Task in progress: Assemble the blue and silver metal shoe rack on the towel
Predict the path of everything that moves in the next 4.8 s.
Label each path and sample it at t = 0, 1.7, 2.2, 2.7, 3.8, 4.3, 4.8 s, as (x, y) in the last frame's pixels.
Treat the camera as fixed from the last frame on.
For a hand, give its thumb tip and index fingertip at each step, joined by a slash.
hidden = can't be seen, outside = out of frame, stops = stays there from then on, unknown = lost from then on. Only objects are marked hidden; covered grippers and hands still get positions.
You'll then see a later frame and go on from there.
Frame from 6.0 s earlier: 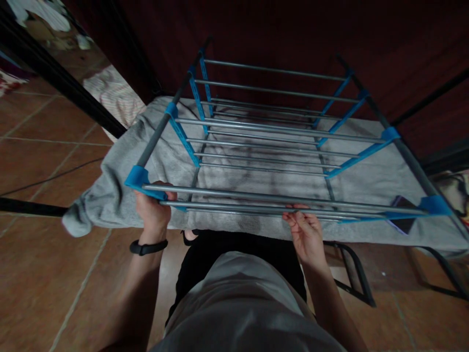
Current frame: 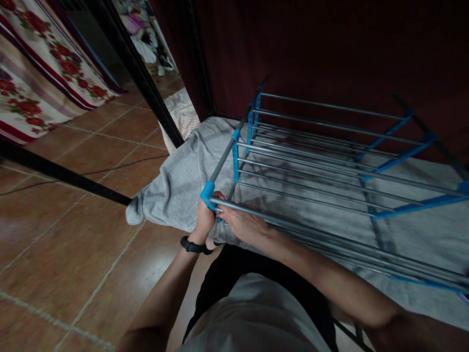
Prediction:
blue and silver metal shoe rack: (308, 178) (308, 176) (308, 174) (309, 174) (309, 178) (309, 178) (320, 187)
right hand: (219, 215)/(215, 211) (237, 220)/(235, 216) (239, 216)/(234, 212) (239, 217)/(235, 214) (252, 227)/(245, 215) (252, 225)/(244, 213) (251, 245)/(240, 232)

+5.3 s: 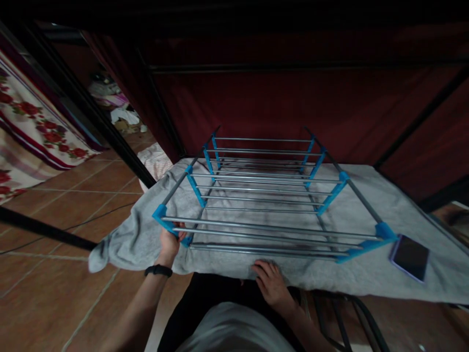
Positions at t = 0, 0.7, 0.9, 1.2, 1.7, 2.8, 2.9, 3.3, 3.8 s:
blue and silver metal shoe rack: (262, 196) (260, 194) (259, 192) (258, 193) (257, 194) (253, 194) (253, 193) (257, 193) (259, 194)
right hand: (262, 280)/(252, 269) (260, 283)/(249, 268) (260, 284)/(249, 268) (255, 277)/(245, 267) (241, 259)/(236, 245) unknown

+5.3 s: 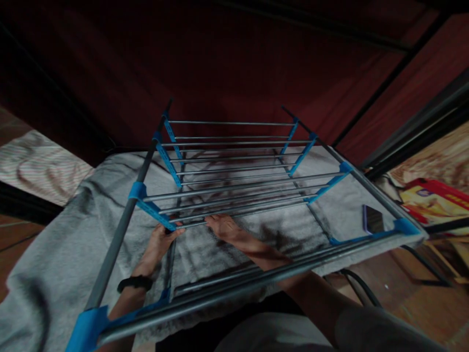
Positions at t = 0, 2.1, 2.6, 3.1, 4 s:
right hand: (207, 227)/(208, 227) (335, 210)/(330, 205) (309, 206)/(307, 203) stops

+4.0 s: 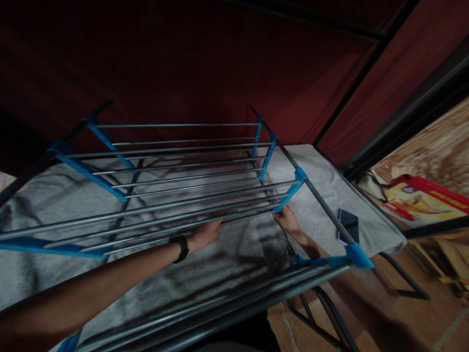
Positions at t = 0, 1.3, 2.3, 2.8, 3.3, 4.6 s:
blue and silver metal shoe rack: (205, 207) (204, 207) (193, 210) (206, 211) hidden (199, 214)
left hand: (223, 226)/(231, 222) (221, 227)/(228, 222) (206, 248)/(210, 236) outside unknown

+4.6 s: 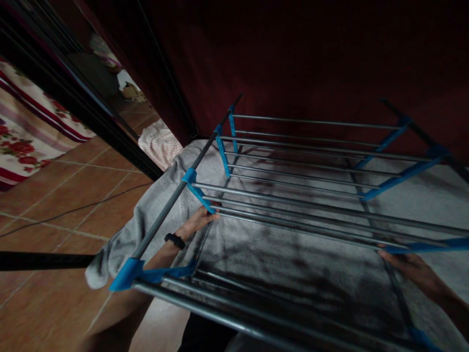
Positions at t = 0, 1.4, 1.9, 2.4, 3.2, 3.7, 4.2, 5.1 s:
blue and silver metal shoe rack: (292, 210) (288, 207) (293, 210) (291, 205) (299, 208) (301, 210) stops
left hand: (220, 216)/(218, 215) (221, 213)/(218, 211) (222, 214)/(219, 213) (219, 217)/(217, 215) (212, 226)/(213, 217) (201, 239)/(203, 228) (193, 282)/(199, 270) (199, 280)/(200, 269)

